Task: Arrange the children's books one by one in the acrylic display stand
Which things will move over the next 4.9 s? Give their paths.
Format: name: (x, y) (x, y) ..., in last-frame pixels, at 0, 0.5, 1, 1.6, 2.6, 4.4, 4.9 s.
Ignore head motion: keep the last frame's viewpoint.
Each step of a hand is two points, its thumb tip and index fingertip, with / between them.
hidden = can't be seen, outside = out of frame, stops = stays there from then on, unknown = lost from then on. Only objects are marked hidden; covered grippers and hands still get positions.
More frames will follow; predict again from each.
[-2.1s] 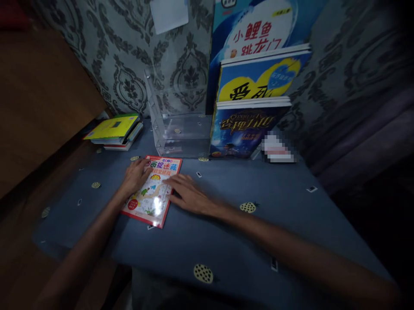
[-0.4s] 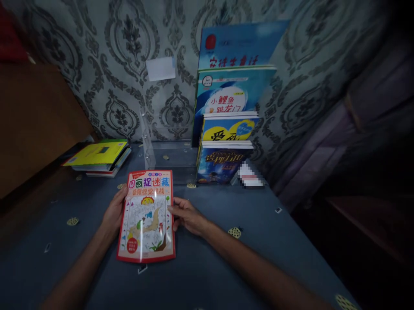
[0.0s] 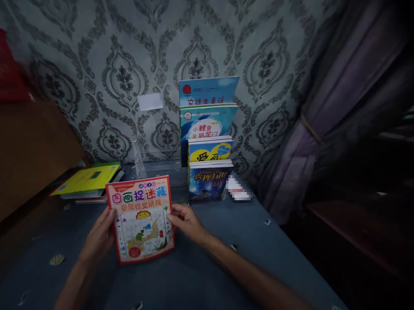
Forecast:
red-bordered picture book: (142, 220) (143, 225) (144, 222) (144, 177) (157, 205) (133, 65) (139, 91)
left hand: (119, 209)/(120, 200) (135, 223)/(134, 208) (128, 234)/(124, 222) (122, 190)/(125, 170) (143, 210)/(143, 204) unknown
right hand: (166, 217)/(161, 216) (169, 221)/(166, 226) (166, 220)/(161, 218) (164, 174)/(165, 176) (177, 202)/(173, 197) (166, 86)/(164, 79) (168, 100)/(165, 96)

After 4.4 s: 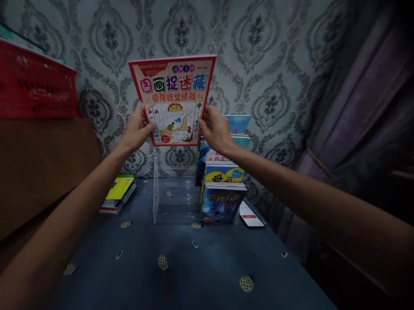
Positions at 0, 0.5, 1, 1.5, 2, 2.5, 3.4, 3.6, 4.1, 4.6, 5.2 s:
red-bordered picture book: (174, 103) (171, 120) (173, 122) (175, 140) stops
right hand: (196, 120)/(195, 114) (193, 128)/(191, 125) (194, 123)/(192, 118) (195, 123)/(191, 112) (190, 122)/(189, 119) (194, 122)/(188, 118) (186, 122)/(186, 126) (187, 132)/(187, 135) (184, 241)/(186, 243) (194, 257)/(197, 262) (197, 267)/(198, 271)

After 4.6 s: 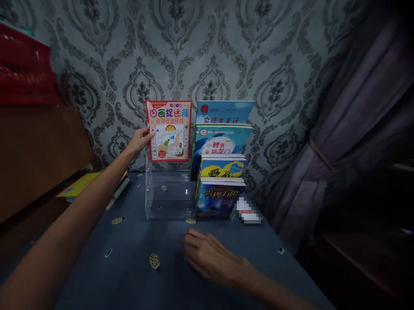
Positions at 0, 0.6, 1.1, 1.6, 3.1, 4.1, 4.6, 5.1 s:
yellow math workbook: (81, 184) (81, 184) (81, 184) (81, 184) (92, 198) (94, 228) (101, 258) (131, 284)
right hand: (187, 257)/(190, 262) (190, 266)/(191, 271) unknown

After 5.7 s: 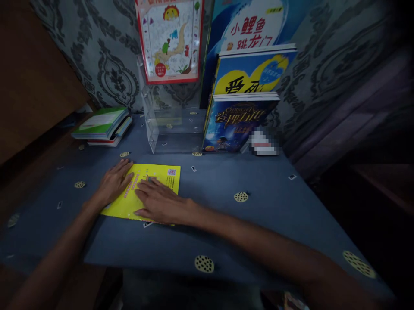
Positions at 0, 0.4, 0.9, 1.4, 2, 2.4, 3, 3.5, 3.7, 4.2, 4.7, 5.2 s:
yellow math workbook: (142, 191) (143, 194) (152, 209) (152, 217) (153, 218) (151, 216) (152, 213) (152, 213) (152, 213) (151, 211) (150, 204) (150, 202)
left hand: (133, 173)/(133, 164) (133, 173)/(133, 163) (153, 179)/(158, 172) (166, 184)/(174, 180) (129, 181)/(130, 168) (129, 181)/(131, 172) (157, 181)/(162, 175) (175, 213)/(185, 204) (173, 252)/(188, 240) (171, 256)/(189, 249) (185, 208)/(192, 201) (154, 204)/(154, 187)
right hand: (137, 212)/(137, 195) (157, 190)/(160, 172) (180, 223)/(179, 203) (179, 238)/(171, 234) (130, 183)/(129, 182) (149, 181)/(148, 182) (183, 174)/(175, 171) (183, 176)/(176, 172) (183, 177)/(175, 172) (184, 174)/(179, 170) (185, 173)/(181, 173) (174, 190)/(170, 190)

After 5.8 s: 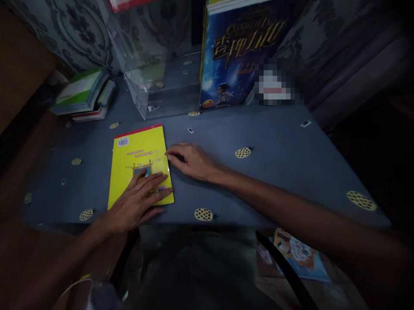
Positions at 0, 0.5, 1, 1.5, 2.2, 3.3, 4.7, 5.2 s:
yellow math workbook: (140, 166) (138, 169) (124, 166) (122, 166) (125, 163) (123, 164) (135, 155) (140, 153)
left hand: (160, 206)/(172, 191) (153, 176)/(158, 165) (165, 147)/(155, 143) (159, 141)/(158, 147) (158, 140)/(159, 147) (160, 142)/(162, 148) (120, 189)/(137, 176) (143, 192)/(149, 178)
right hand: (168, 156)/(165, 160) (167, 158)/(163, 161) (157, 201)/(157, 204) (178, 139)/(168, 138) (181, 144)/(165, 139) (181, 142)/(161, 134) (177, 125)/(166, 123) (176, 130)/(164, 129)

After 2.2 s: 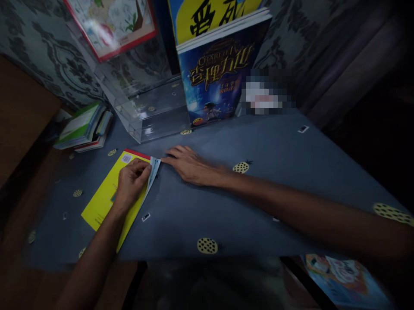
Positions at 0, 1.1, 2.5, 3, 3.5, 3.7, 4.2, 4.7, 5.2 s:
yellow math workbook: (119, 195) (118, 196) (130, 183) (135, 181) (133, 181) (133, 181) (132, 182) stops
left hand: (151, 166)/(154, 172) (153, 168)/(157, 172) (116, 222)/(133, 206) (140, 223)/(146, 205) (149, 223)/(153, 210) (145, 222)/(154, 213) (139, 216)/(149, 213) (140, 220)/(150, 216) (139, 209)/(143, 203)
right hand: (175, 166)/(159, 162) (175, 164)/(154, 159) (170, 147)/(160, 145) (169, 152)/(158, 151) (163, 181)/(153, 184) (165, 196)/(152, 202) (168, 198)/(150, 209) (161, 212)/(150, 220) (158, 228)/(156, 224)

